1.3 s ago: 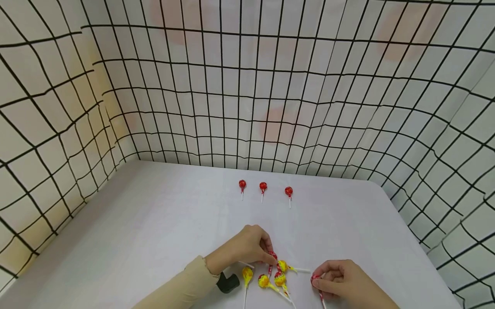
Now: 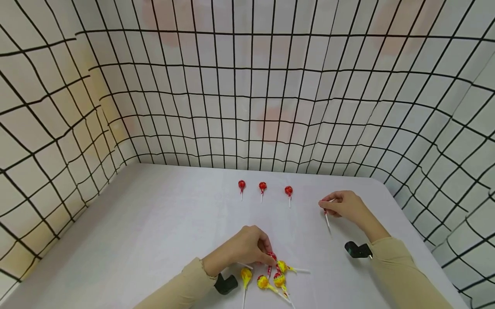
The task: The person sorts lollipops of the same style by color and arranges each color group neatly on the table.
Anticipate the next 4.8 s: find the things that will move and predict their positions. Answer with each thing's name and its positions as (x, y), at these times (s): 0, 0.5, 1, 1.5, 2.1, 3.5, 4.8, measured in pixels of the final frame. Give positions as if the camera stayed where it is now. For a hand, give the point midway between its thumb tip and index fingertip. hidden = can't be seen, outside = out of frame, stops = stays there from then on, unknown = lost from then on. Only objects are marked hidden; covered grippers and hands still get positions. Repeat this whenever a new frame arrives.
red lollipop: (326, 214) (315, 201) (314, 198) stops
right hand: (324, 204) (315, 194) (313, 191) (314, 191) (316, 190) (317, 203) (298, 257)

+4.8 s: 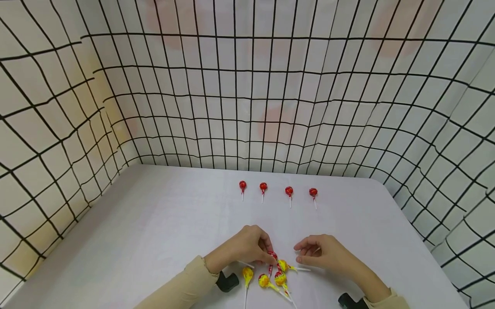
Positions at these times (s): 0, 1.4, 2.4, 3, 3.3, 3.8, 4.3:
red lollipop: (271, 266) (270, 266) (270, 265) (270, 265) (270, 264) (270, 259) (269, 254)
left hand: (277, 259) (276, 257) (276, 258) (275, 257) (275, 257) (275, 251) (274, 246)
right hand: (299, 256) (287, 267) (286, 266) (284, 264) (284, 265) stops

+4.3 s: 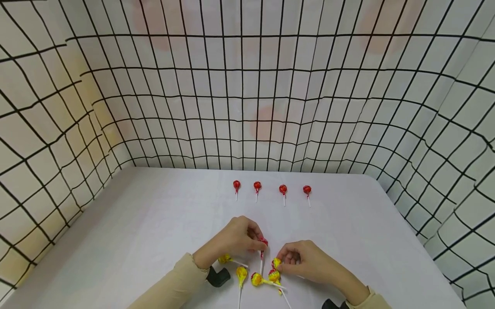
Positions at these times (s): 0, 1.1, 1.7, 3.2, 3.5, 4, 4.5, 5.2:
red lollipop: (262, 253) (241, 224) (224, 193) (219, 189) stops
left hand: (268, 245) (247, 216) (228, 188) (224, 183) (223, 182) (222, 180) (225, 187) (233, 219)

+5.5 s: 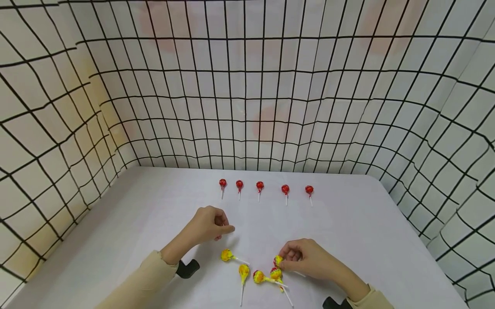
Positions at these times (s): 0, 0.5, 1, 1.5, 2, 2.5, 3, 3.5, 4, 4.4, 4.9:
yellow lollipop: (283, 264) (283, 264) (284, 264) (284, 263) (284, 263) (284, 262) (284, 261) (286, 260) (295, 245) (308, 225) (317, 217)
yellow lollipop: (233, 257) (233, 258) (234, 258) (233, 257) (234, 255) (233, 255) (231, 260) (229, 262) (226, 265) stops
left hand: (234, 230) (232, 250) (233, 253) (232, 252) (233, 251) (234, 249) (232, 250) (232, 252) (230, 254) (229, 256) (230, 258)
right hand: (282, 262) (283, 263) (283, 263) (283, 263) (283, 262) (283, 261) (283, 260) (285, 258) (294, 243) (308, 222) (318, 213)

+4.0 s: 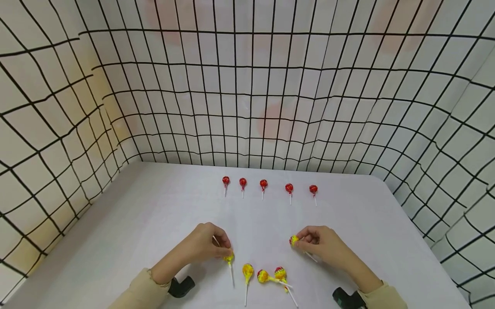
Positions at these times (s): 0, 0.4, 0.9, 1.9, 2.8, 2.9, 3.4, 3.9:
yellow lollipop: (299, 245) (313, 225) (321, 217) (318, 219) stops
right hand: (298, 243) (312, 222) (323, 213) stops

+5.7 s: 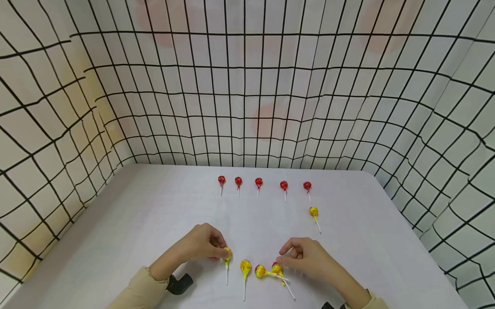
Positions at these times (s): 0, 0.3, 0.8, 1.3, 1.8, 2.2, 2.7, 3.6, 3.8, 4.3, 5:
yellow lollipop: (227, 262) (227, 262) (227, 262) (227, 262) (228, 256) (236, 237) (259, 224) (287, 217) (289, 215) stops
left hand: (231, 253) (231, 253) (231, 253) (232, 253) (233, 248) (241, 229) (262, 216) (290, 207) stops
right hand: (283, 258) (280, 263) (280, 267) stops

